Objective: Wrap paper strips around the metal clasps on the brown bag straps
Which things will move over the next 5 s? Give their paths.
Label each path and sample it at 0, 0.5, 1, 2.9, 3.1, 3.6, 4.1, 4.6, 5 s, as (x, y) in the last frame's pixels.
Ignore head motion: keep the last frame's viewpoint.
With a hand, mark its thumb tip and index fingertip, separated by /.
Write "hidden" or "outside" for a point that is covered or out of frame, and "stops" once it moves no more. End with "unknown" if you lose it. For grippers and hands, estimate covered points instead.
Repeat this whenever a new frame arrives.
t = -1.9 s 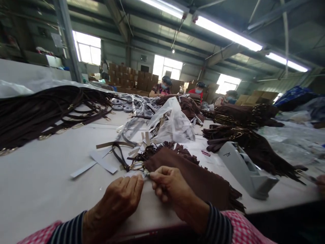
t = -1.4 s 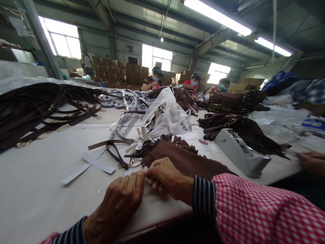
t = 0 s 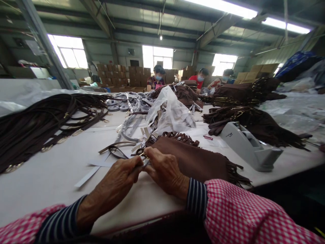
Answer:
brown fringed bag: hidden hidden hidden (174, 158) (192, 162) stops
brown strap with metal clasp: (144, 162) (136, 168) (138, 166) hidden hidden hidden hidden hidden hidden
thin white paper strip: hidden hidden hidden (204, 133) (204, 133) (192, 133) (200, 116) (158, 137) (111, 171)
left hand: (144, 165)/(140, 176) (142, 169)/(134, 176) (137, 171)/(136, 179) unknown
right hand: (144, 165)/(146, 157) (141, 171)/(141, 170) (140, 173)/(134, 164) (176, 171)/(177, 167) (206, 131)/(205, 132) (196, 129)/(198, 129) (197, 112)/(198, 114) (168, 132)/(169, 132) (157, 165)/(157, 173)

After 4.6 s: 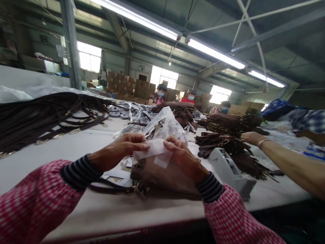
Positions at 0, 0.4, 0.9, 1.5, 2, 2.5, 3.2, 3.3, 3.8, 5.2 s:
brown strap with metal clasp: (114, 187) (114, 187) (114, 187) (107, 172) (103, 171) (99, 176) (105, 181) (107, 181) (117, 188) (123, 185)
thin white paper strip: (155, 149) (111, 171) (98, 192) (26, 218) (17, 224) (23, 223) (28, 232) (37, 223) (52, 210) (109, 181)
left hand: (152, 147)/(148, 150) (101, 165)/(93, 170) (124, 178)/(124, 182) (83, 177)/(79, 178) (83, 180)/(80, 181) (86, 179)/(84, 181) (91, 181)/(96, 181) (94, 182)/(99, 181) (104, 180)/(101, 187) (107, 190)/(98, 191)
right hand: (163, 146)/(163, 147) (148, 173)/(146, 182) (124, 179)/(125, 188) (109, 178)/(110, 181) (109, 172)/(109, 180) (106, 178)/(106, 185) (107, 187)/(107, 194) (106, 185)/(106, 193) (136, 193)/(134, 188) (137, 187)/(139, 191)

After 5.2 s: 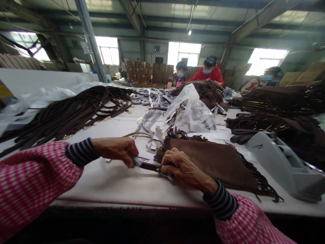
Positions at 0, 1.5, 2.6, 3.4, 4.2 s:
brown strap with metal clasp: (149, 166) (161, 173) (155, 168) (152, 170) (159, 168)
thin white paper strip: (136, 161) (155, 175) (153, 170) (151, 171) (159, 169)
left hand: (135, 169)/(129, 169) (167, 170)/(162, 176) (159, 168)/(148, 169) (158, 168)/(148, 171) (150, 169)/(154, 178)
right hand: (162, 169)/(165, 173) (170, 173)/(167, 159) (161, 170)/(162, 176) (158, 173)/(159, 179) (159, 174)/(159, 168)

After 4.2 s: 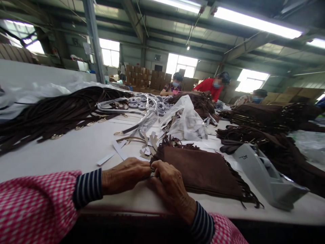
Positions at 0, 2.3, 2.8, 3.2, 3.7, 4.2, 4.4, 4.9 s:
brown strap with metal clasp: (152, 173) hidden hidden hidden (151, 187) (148, 188) (148, 188) (145, 187)
thin white paper strip: (152, 174) hidden hidden hidden (151, 187) (150, 187) (149, 187) (149, 182)

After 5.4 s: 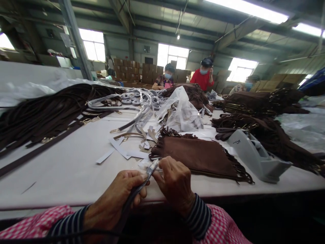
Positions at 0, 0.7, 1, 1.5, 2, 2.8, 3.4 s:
brown fringed bag: (198, 156) (198, 156) (198, 156) (198, 156) (198, 156) (199, 152) (201, 149)
brown strap with metal clasp: (147, 175) (148, 173) (148, 165) (151, 172) hidden hidden hidden
left hand: (155, 174)/(146, 188) (149, 174)/(141, 185) (151, 171)/(144, 181) unknown
right hand: (155, 168)/(158, 173) (150, 178)/(149, 171) (153, 170)/(150, 175) (171, 194)/(163, 178) (255, 185)/(245, 179) (259, 173)/(250, 173) (260, 175)/(253, 175)

